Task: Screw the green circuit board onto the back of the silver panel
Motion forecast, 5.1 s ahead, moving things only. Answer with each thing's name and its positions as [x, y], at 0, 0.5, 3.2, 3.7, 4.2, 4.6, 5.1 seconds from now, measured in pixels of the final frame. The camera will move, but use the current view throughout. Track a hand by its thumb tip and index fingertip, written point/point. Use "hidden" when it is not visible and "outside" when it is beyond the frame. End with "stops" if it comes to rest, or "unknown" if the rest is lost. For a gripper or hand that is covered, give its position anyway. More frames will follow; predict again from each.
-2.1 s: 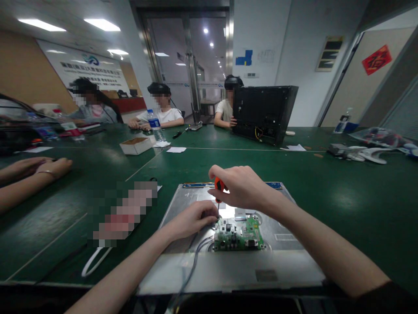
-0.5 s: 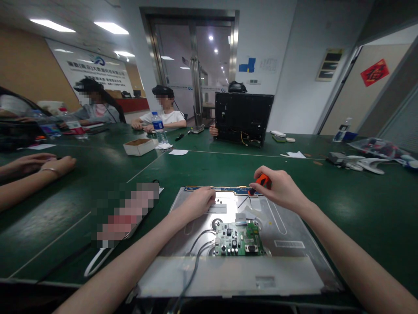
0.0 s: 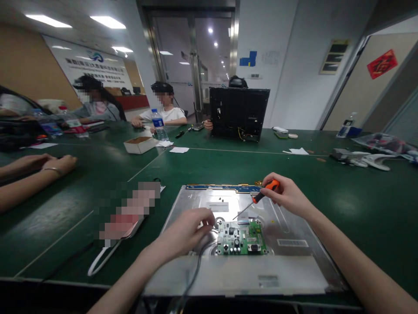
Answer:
orange and black screwdriver: [260, 196] [259, 202] [256, 209] stops
left hand: [209, 228]/[212, 231] [216, 252]/[220, 257] unknown

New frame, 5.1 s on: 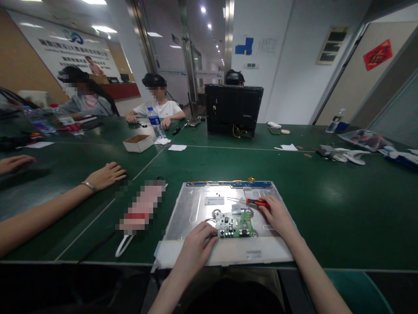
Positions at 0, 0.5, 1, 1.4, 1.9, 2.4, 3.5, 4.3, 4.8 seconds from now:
orange and black screwdriver: [250, 201] [236, 195] [228, 190] [227, 191] [229, 196] [225, 203] [217, 209] stops
right hand: [261, 205]/[257, 202] [248, 196]/[243, 195] [243, 175]/[236, 183] [241, 170]/[233, 181] [225, 192]/[232, 182] [217, 205]/[223, 188] [209, 217]/[212, 198] [216, 221]/[212, 199] [216, 215]/[216, 197]

